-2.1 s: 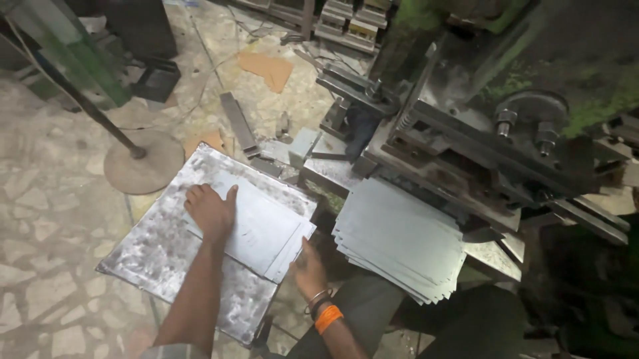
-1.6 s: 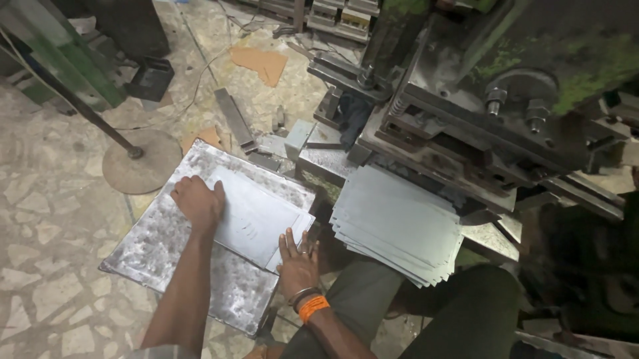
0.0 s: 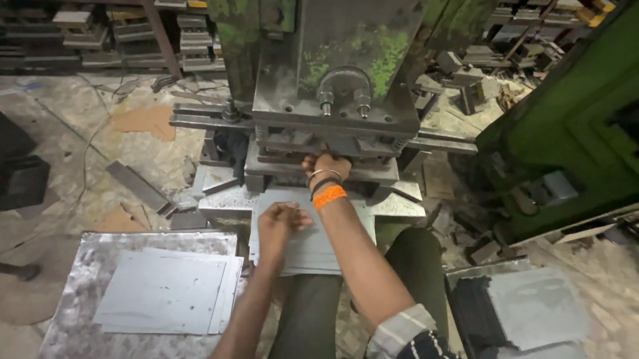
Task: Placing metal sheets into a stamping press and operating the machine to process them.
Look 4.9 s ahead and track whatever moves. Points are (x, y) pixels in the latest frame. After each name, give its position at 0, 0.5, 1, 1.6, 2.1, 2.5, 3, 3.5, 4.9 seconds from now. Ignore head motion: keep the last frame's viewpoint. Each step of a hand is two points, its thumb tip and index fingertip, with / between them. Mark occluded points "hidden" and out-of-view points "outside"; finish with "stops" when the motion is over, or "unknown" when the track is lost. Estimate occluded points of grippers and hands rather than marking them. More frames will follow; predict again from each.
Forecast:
gray metal sheet: (324, 146) (325, 148) (324, 148) (323, 154) (328, 180) (319, 234) stops
left hand: (291, 207)/(299, 206) (302, 215)/(308, 215) (299, 214)/(306, 217) (297, 218)/(302, 217) (207, 232)/(207, 227) (149, 270)/(113, 269) (133, 280)/(106, 295) (119, 281)/(96, 294) (115, 296)/(101, 296)
right hand: (328, 155)/(321, 153) (325, 156)/(321, 164) (322, 157)/(319, 166) (322, 162)/(319, 167) (328, 207)/(323, 213) (252, 277)/(257, 289) (228, 333)/(218, 303) (234, 332)/(221, 300) (235, 291)/(241, 294)

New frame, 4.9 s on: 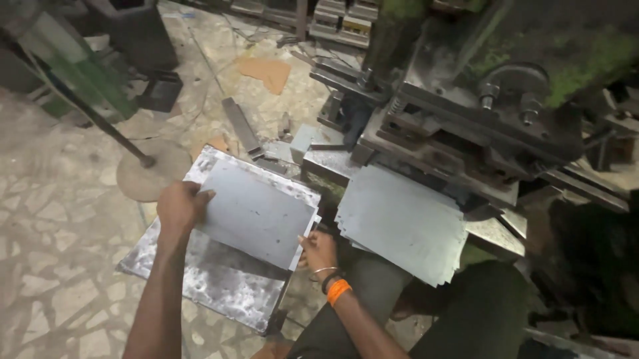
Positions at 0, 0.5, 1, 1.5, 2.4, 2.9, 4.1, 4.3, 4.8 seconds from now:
gray metal sheet: (255, 213) (281, 185) (437, 184) (445, 146) (466, 142) (466, 148) (436, 204) (404, 219) (404, 219)
gray metal sheet: hidden (261, 222) (261, 222) (261, 222) (261, 222) (261, 222) (247, 227) (239, 211) (418, 188)
left hand: (212, 196)/(201, 191) (222, 183)/(222, 180) (383, 162)/(381, 162) (385, 186)/(390, 186) (369, 180)/(370, 182) (329, 169)/(332, 169) (221, 200)/(207, 206) (209, 179)/(205, 185) (358, 157)/(355, 155)
right hand: (299, 238)/(302, 243) (299, 249)/(303, 233) (429, 223)/(435, 221) (435, 156)/(433, 153) (453, 152)/(444, 159) (454, 159)/(448, 162) (444, 236)/(439, 239) (404, 253)/(396, 274) (402, 235)/(406, 232)

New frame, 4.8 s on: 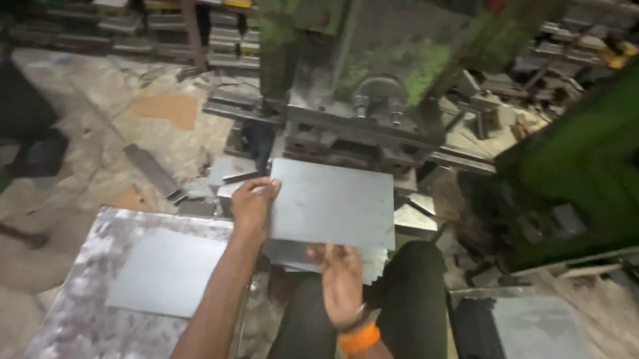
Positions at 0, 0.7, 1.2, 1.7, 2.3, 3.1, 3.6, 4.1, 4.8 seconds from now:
gray metal sheet: (332, 203) (351, 176) (348, 153) (356, 152) (354, 152) (336, 194) (318, 240) stops
gray metal sheet: (170, 276) (170, 276) (170, 276) (170, 276) (170, 276) (170, 276) (184, 278) (164, 241) (343, 201)
left hand: (273, 187)/(270, 184) (273, 218)/(279, 217) (285, 216)/(289, 214) (289, 221)/(297, 217) (295, 223)/(303, 223) (219, 228)/(214, 222) (159, 273)/(132, 281) (131, 254)/(118, 253) (252, 246)/(252, 230)
right hand: (329, 252)/(333, 247) (350, 198)/(344, 202) (347, 163)/(345, 160) (350, 162)/(343, 170) (347, 160)/(342, 168) (349, 216)/(342, 228) (258, 299)/(260, 312) (282, 267)/(244, 278) (353, 240)/(363, 250)

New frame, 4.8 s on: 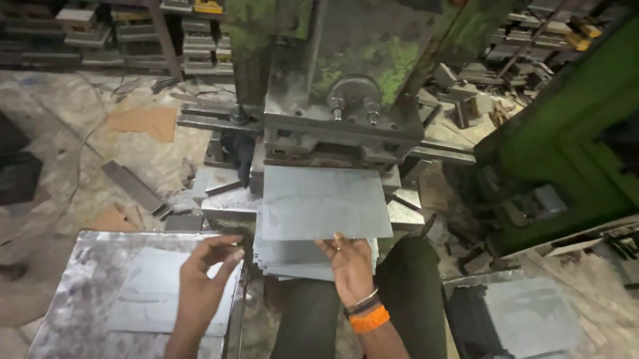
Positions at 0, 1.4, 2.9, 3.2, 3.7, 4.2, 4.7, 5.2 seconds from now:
gray metal sheet: (326, 203) (335, 151) (330, 208) (319, 238) stops
gray metal sheet: (165, 290) (165, 290) (165, 290) (165, 290) (162, 306) (298, 227) (329, 165) (335, 153)
left hand: (239, 258)/(237, 242) (287, 249)/(289, 244) (218, 234)/(219, 230) (197, 250)/(170, 236) (95, 288)/(87, 306) (233, 204)/(236, 210) (269, 207)/(283, 209) (296, 223)/(302, 224)
right hand: (342, 240)/(353, 248) (337, 158)/(330, 167) (329, 243)/(326, 254) (325, 263)/(323, 284) (267, 308)/(266, 317) (307, 276)/(308, 271) (334, 170)/(331, 179) (337, 160)/(333, 163)

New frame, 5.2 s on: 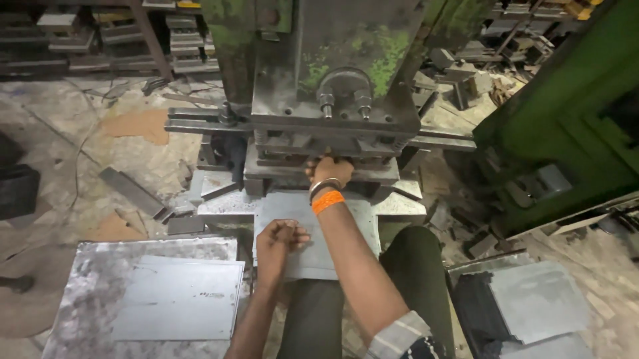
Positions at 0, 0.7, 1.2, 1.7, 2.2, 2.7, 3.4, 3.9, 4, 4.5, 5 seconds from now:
gray metal sheet: (326, 149) (326, 147) (320, 155) (324, 151) (324, 149) (327, 149) (323, 152) (328, 157) (328, 158) (293, 236) (293, 250)
left hand: (290, 224)/(296, 224) (294, 223)/(301, 225) (293, 224)/(300, 225) (294, 227)/(301, 227) (295, 227)/(302, 229) (295, 228)/(302, 229) (292, 229)/(299, 231) (292, 229)/(299, 231) (275, 229)/(283, 229) (152, 265)/(154, 262) (163, 277)/(128, 267)
right hand: (328, 155)/(324, 158) (325, 159)/(322, 164) (323, 169)/(322, 174) (324, 159)/(324, 159) (326, 156)/(325, 163) (326, 158)/(325, 167) (324, 159)/(323, 169) (326, 159)/(324, 162) (331, 161)/(328, 164) (323, 257)/(318, 281) outside

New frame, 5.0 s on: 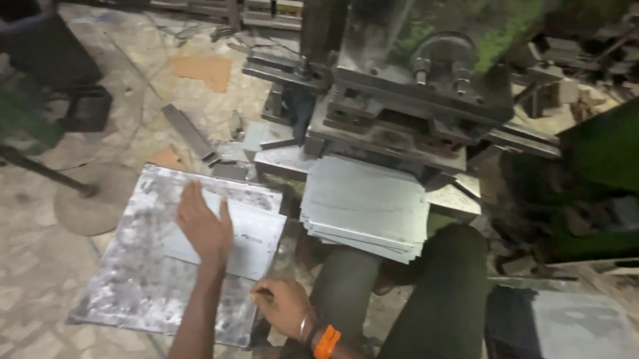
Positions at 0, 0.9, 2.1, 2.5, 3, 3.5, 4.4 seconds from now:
gray metal sheet: (230, 237) (220, 184) (379, 183) (390, 152) (393, 118) (394, 120) (386, 118)
left hand: (221, 203)/(194, 186) (152, 191)/(147, 188) (282, 197)/(284, 184) (295, 208)/(292, 191) (301, 218)/(294, 193) (316, 218)/(314, 197) (329, 213)/(329, 194)
right hand: (258, 297)/(254, 294) (264, 269)/(273, 237) (385, 224)/(392, 237) (397, 184)/(403, 194) (386, 126)/(382, 127) (395, 121)/(388, 131) (384, 130)/(376, 141)

